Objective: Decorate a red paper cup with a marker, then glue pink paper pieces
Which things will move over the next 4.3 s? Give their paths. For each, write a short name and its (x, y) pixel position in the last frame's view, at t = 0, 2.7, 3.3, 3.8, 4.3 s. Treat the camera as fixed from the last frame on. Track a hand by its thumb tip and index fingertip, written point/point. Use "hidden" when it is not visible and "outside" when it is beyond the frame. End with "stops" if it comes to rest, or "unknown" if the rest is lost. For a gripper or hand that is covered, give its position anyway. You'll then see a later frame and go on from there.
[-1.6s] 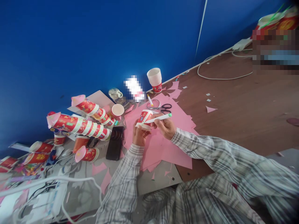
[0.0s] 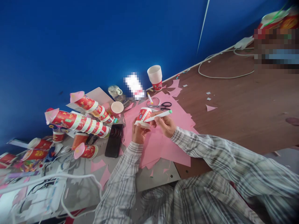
white marker with green end: (159, 116) (162, 114) (161, 115) (161, 115) (160, 132)
right hand: (157, 118)/(151, 117) (157, 116)/(154, 111) (157, 116)/(154, 108) (158, 116)/(154, 108) (152, 130)/(145, 125)

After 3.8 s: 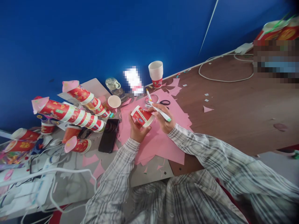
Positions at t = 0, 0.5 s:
white marker with green end: (161, 113) (158, 129)
right hand: (157, 113)/(154, 105) (150, 128)/(144, 122)

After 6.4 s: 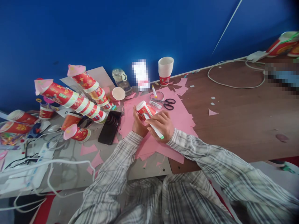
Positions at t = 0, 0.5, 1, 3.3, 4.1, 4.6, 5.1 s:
white marker with green end: (155, 128) (154, 129) (154, 128) (163, 123) (163, 123) (157, 128) (154, 128)
right hand: (149, 128)/(146, 121) (148, 129)/(145, 123) (149, 128)/(146, 122) (155, 119)/(153, 115) (155, 119)/(154, 115) (151, 127)/(147, 121) (149, 128)/(146, 122)

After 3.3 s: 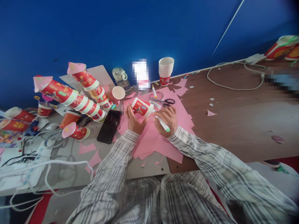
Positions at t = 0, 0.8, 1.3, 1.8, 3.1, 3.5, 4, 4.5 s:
white marker with green end: (162, 123) (162, 123) (156, 128) (154, 128) (159, 126) (153, 127) (155, 127) (159, 126)
right hand: (155, 119)/(153, 115) (155, 119)/(153, 115) (150, 126)/(147, 121) (149, 127)/(145, 121) (153, 123)/(150, 119) (148, 128)/(145, 120) (149, 126)/(146, 120) (152, 123)/(150, 120)

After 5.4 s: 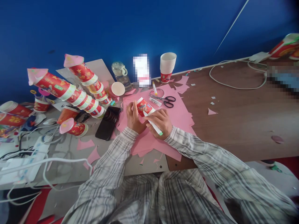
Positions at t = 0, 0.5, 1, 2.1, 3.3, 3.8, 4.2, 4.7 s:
white marker with green end: (154, 125) (154, 125) (155, 125) (155, 124) (155, 125) (157, 126) (161, 124) (160, 123)
right hand: (148, 124)/(144, 118) (148, 124)/(144, 118) (149, 124)/(145, 118) (149, 123)/(146, 117) (149, 124)/(144, 118) (150, 123)/(147, 118) (153, 120)/(151, 118) (152, 121)/(149, 117)

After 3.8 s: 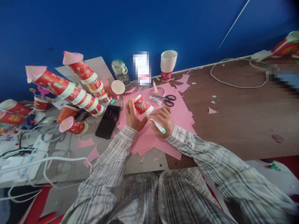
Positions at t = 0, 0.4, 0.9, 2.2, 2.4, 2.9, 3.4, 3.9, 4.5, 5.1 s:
white marker with green end: (157, 124) (161, 123) (160, 122) (164, 116) (162, 117) (167, 114) (168, 112) (170, 113) (172, 108) (174, 106)
right hand: (151, 121)/(147, 117) (153, 119)/(151, 117) (152, 120)/(149, 115) (158, 113)/(154, 112) (156, 115)/(152, 112) (160, 109)/(156, 112) (162, 108)/(157, 108) (163, 106)/(159, 109) (167, 103)/(162, 106) (170, 100)/(166, 106)

